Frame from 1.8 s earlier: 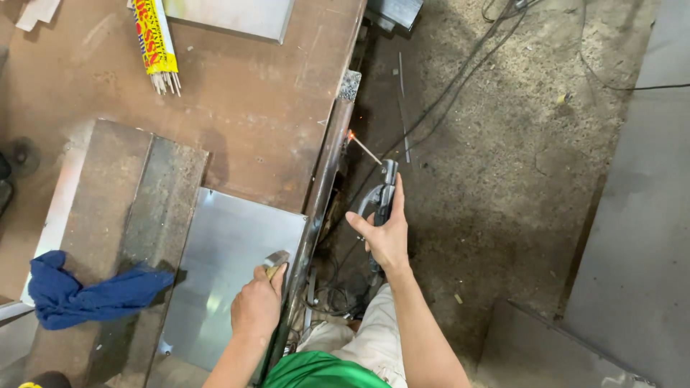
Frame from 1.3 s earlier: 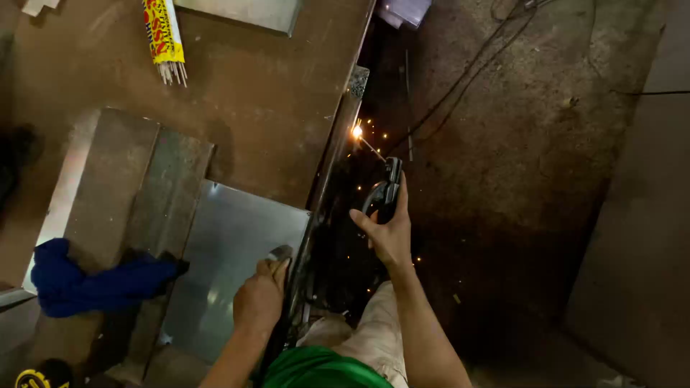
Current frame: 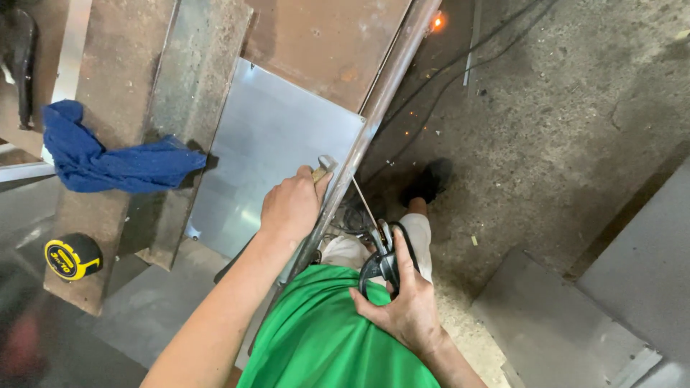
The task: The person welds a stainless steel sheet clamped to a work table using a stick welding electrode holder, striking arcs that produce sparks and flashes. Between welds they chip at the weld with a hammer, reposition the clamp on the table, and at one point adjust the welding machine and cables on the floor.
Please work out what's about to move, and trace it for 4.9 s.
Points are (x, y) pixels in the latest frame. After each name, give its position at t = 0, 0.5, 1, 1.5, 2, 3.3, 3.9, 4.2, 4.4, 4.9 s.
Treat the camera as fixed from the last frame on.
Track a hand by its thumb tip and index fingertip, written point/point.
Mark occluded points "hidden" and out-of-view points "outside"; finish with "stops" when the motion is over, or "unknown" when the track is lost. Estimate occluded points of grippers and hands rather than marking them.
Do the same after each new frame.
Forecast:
claw hammer with black grip: (319, 172) (317, 163) (318, 161) (319, 161) (316, 159) (331, 184) (329, 155) stops
welding electrode holder with rod: (386, 262) (388, 260) (382, 257) (381, 259) (381, 257) (392, 254) (390, 243) (386, 239) stops
left hand: (329, 176)/(307, 186) (324, 167)/(302, 177) (326, 167)/(303, 176) (326, 166)/(302, 175) (313, 174)/(302, 176) (334, 189)/(313, 192) (338, 162)/(314, 171) stops
right hand: (355, 292)/(403, 227) (357, 291)/(405, 228) (352, 289)/(399, 223) (352, 294)/(398, 226) (351, 294)/(397, 225) (361, 286)/(413, 225) (357, 273)/(412, 212) (354, 268)/(409, 208) stops

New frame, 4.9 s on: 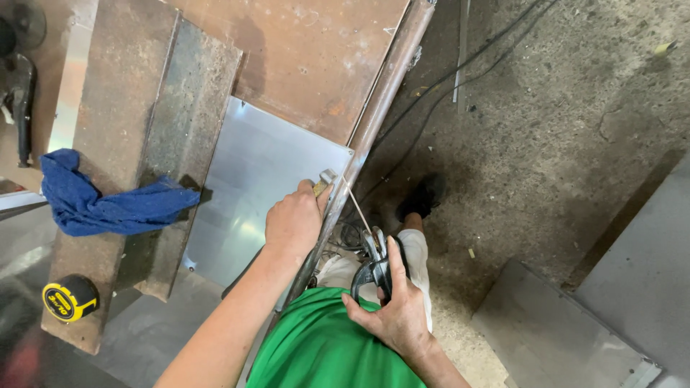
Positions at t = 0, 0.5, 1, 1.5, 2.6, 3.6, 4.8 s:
claw hammer with black grip: (322, 183) (322, 183) (321, 184) (322, 183) (296, 232) (300, 228) (305, 224)
welding electrode holder with rod: (377, 267) (377, 267) (380, 268) (386, 277) (363, 323) (355, 313) (367, 331)
left hand: (330, 189)/(307, 200) (329, 189)/(307, 200) (328, 190)/(308, 197) (328, 187)/(306, 198) (304, 236)/(284, 243) stops
right hand: (346, 298)/(397, 236) (347, 299)/(397, 237) (348, 299)/(398, 237) (353, 306)/(408, 247) (337, 345)/(381, 289) (331, 338)/(371, 280) (339, 355)/(386, 305)

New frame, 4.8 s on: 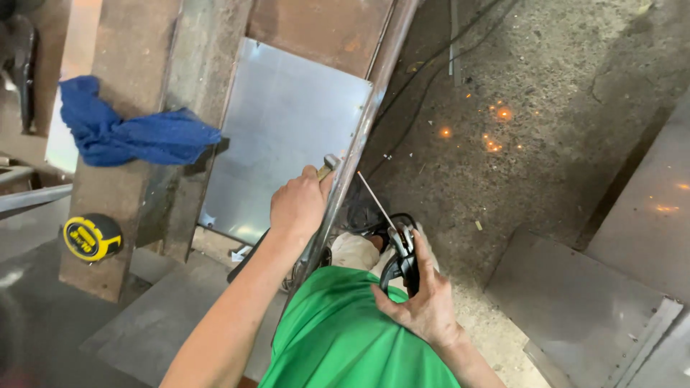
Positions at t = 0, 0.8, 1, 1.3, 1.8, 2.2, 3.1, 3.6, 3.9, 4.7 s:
claw hammer with black grip: (327, 169) (300, 228) (307, 218) (303, 225) (301, 232) stops
welding electrode holder with rod: (403, 261) (382, 307) (384, 306) (384, 309) (381, 306) (381, 298) (375, 294) stops
left hand: (330, 180)/(309, 189) (312, 238)/(287, 244) (324, 236)/(292, 235) (313, 234)/(291, 239) (307, 237)/(286, 245) stops
right hand: (376, 290)/(421, 231) (358, 340)/(394, 276) (361, 341)/(398, 278) (360, 340)/(400, 278) (359, 335)/(393, 274) (356, 326)/(387, 289) (352, 324)/(384, 298) stops

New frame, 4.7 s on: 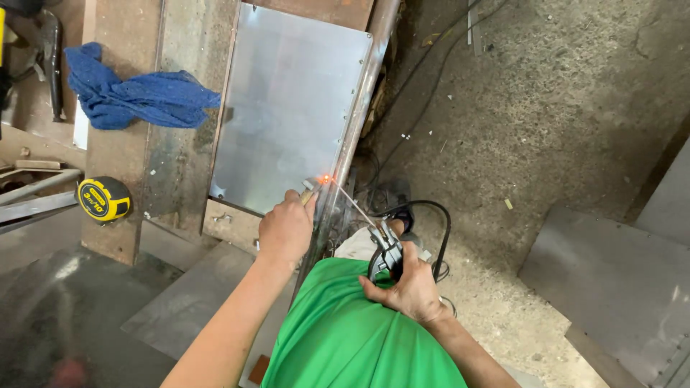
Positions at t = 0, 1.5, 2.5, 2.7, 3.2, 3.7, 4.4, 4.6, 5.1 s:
claw hammer with black grip: (307, 193) (318, 177) (318, 176) (318, 177) (318, 177) (316, 177) (307, 187) (301, 216) (302, 216)
welding electrode holder with rod: (387, 252) (386, 242) (386, 240) (387, 240) (386, 240) (390, 240) (392, 261) (385, 269) (376, 275)
left hand: (313, 198)/(294, 207) (321, 183)/(302, 193) (321, 181)/(304, 190) (321, 182)/(302, 194) (320, 184)/(302, 194) (321, 183)/(302, 193) (311, 193)/(295, 201) (305, 221)/(288, 229) (305, 223)/(288, 228)
right hand: (362, 280)/(397, 254) (361, 267)/(398, 236) (360, 264)/(394, 227) (360, 265)/(399, 220) (360, 265)/(395, 235) (362, 265)/(395, 239) (368, 287)/(401, 257) (362, 300)/(393, 267) (354, 304)/(387, 273)

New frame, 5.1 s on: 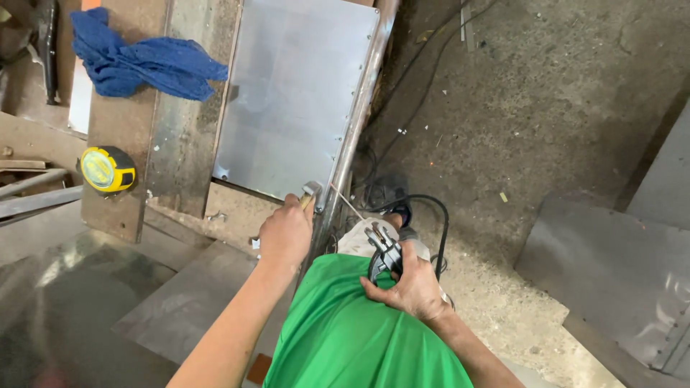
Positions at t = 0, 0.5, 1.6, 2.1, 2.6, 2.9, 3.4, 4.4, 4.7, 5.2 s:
claw hammer with black grip: (308, 196) (308, 194) (300, 190) (304, 198) (303, 198) (305, 196) (306, 199) (305, 196) (310, 198) (310, 164)
welding electrode holder with rod: (385, 252) (391, 251) (387, 253) (386, 256) (381, 256) (380, 254) (382, 255) (392, 247) (414, 242) (509, 168)
left hand: (312, 203)/(294, 209) (315, 198)/(296, 207) (310, 194)/(289, 201) (311, 201)/(291, 209) (312, 203)/(291, 211) (312, 203)/(292, 211) (311, 205)/(307, 205) (313, 202)/(293, 211) (319, 201)/(299, 210) (318, 165)/(308, 179)
right hand: (364, 281)/(396, 250) (366, 278)/(399, 248) (368, 279)/(399, 246) (367, 281)/(398, 248) (364, 283)/(395, 248) (363, 282)/(393, 247) (362, 283)/(392, 247) (370, 274)/(403, 248) (388, 266)/(422, 247) (464, 195)/(506, 181)

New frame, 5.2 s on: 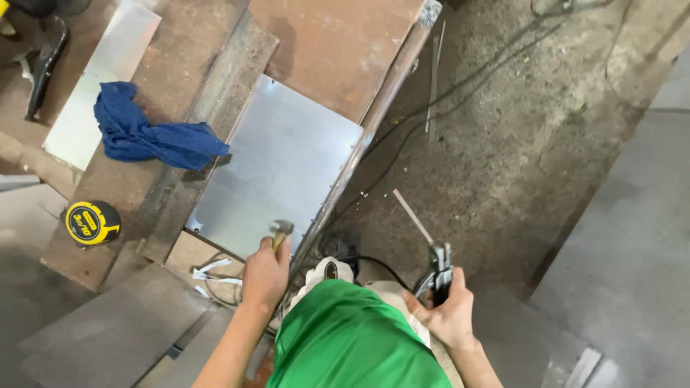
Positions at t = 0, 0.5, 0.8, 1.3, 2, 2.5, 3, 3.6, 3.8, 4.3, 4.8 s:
claw hammer with black grip: (280, 234) (303, 174) (310, 156) (315, 146) (334, 121) (322, 119) (313, 113) (305, 107) stops
welding electrode holder with rod: (439, 276) (483, 149) (487, 65) (417, 39) (397, 43) (385, 43) (369, 8) (362, 38) stops
left hand: (287, 237)/(275, 245) (311, 175)/(303, 190) (317, 156)/(312, 174) (323, 140)/(323, 159) (339, 113)/(347, 137) (330, 110)/(340, 135) (318, 105)/(330, 131) (311, 99)/(324, 124) stops
right hand: (403, 290)/(435, 286) (451, 181)/(477, 159) (469, 112)/(487, 81) (425, 81)/(430, 44) (422, 64)/(397, 35) (412, 60)/(390, 30) (401, 37)/(387, 6) (389, 58)/(376, 27) stops

